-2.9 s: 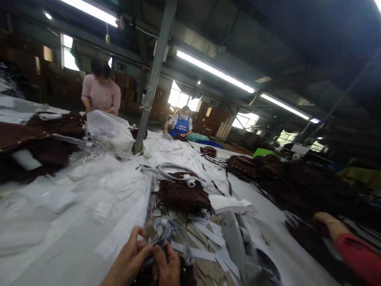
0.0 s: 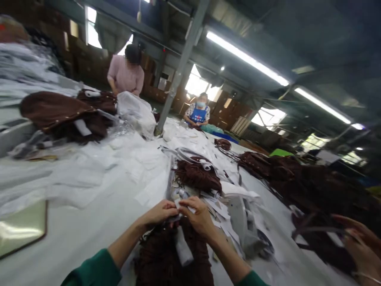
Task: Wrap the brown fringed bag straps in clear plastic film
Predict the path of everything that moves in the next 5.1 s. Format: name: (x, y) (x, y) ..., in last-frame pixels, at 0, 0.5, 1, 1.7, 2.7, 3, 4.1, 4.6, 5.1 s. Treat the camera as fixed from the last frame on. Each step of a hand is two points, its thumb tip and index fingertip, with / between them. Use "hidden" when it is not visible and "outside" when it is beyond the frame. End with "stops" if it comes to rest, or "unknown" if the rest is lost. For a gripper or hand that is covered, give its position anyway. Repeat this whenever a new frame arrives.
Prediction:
brown fringed bag with strap: (174, 256) (171, 232) (170, 235) (169, 257) (168, 254) (170, 245) (169, 247) (171, 246) (174, 247)
left hand: (181, 212)/(180, 219) (180, 210)/(180, 216) (180, 209)/(181, 215) (176, 198)/(171, 209) (174, 195)/(171, 209) (182, 208)/(182, 207) (178, 207)/(176, 210) (177, 199)/(177, 207) (179, 205)/(181, 210)

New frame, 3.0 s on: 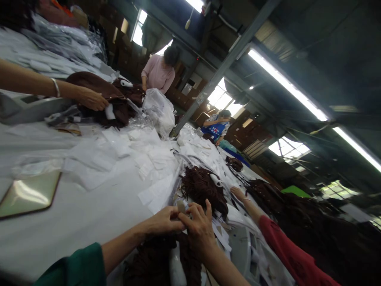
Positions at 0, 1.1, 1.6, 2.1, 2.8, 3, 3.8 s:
brown fringed bag with strap: (166, 262) (165, 265) (167, 264) (170, 266) (171, 277) stops
left hand: (187, 225)/(187, 223) (182, 220)/(179, 223) (185, 213)/(182, 221) (184, 219)/(185, 225) (182, 219)/(176, 227) stops
right hand: (183, 220)/(179, 216) (186, 220)/(178, 219) (186, 218)/(183, 209) (187, 217)/(183, 210) outside (266, 285)/outside outside

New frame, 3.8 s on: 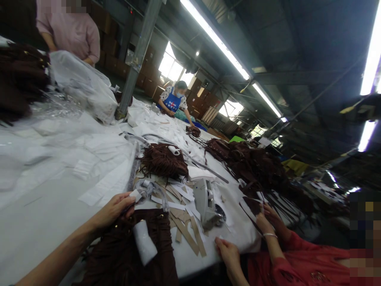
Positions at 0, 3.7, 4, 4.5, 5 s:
brown fringed bag with strap: (136, 249) (114, 200) (140, 201) (150, 195) (155, 196)
small white paper strip: (135, 195) (106, 175) (124, 179) (126, 175) (135, 179)
left hand: (137, 195)/(136, 203) (102, 170)/(112, 179) (118, 177)/(123, 183) (121, 174)/(123, 175) (130, 179)/(124, 176)
right hand: (215, 233)/(216, 243) (126, 178)/(130, 173) (128, 177)/(131, 171) (129, 179)/(133, 170) (130, 190)/(134, 168)

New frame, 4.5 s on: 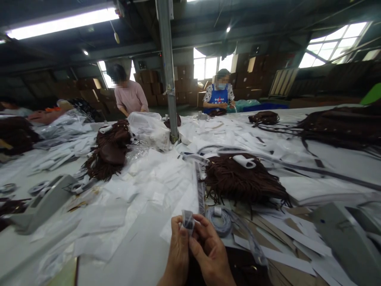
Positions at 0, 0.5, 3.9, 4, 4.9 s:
brown fringed bag with strap: (229, 266) (238, 267) hidden hidden hidden
brown fringed bag with strap: (244, 178) (244, 178) outside outside (229, 275)
small white paper strip: (188, 225) (199, 231) hidden hidden hidden
left hand: (181, 225)/(185, 222) (192, 233)/(187, 222) (183, 245)/(177, 233) (183, 246)/(177, 236) (203, 215)/(204, 216)
right hand: (191, 236)/(193, 216) (196, 254)/(194, 213) unknown

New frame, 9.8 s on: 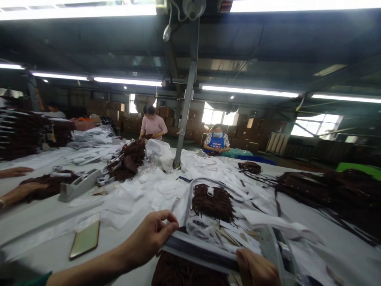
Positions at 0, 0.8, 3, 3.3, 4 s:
brown fringed bag with strap: (190, 269) (190, 269) hidden hidden (198, 272)
left hand: (180, 222)/(175, 231) (159, 275)/(162, 266) unknown
right hand: (241, 257)/(238, 264) (199, 263)/(196, 259) unknown

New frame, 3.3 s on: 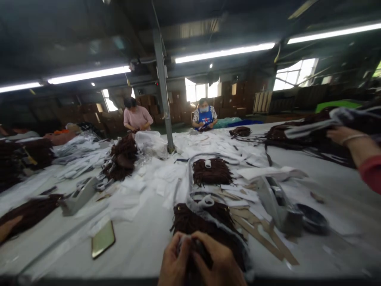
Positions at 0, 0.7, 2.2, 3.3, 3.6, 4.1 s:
brown fringed bag with strap: hidden (207, 232) (217, 221) (217, 224) (208, 232) (216, 227)

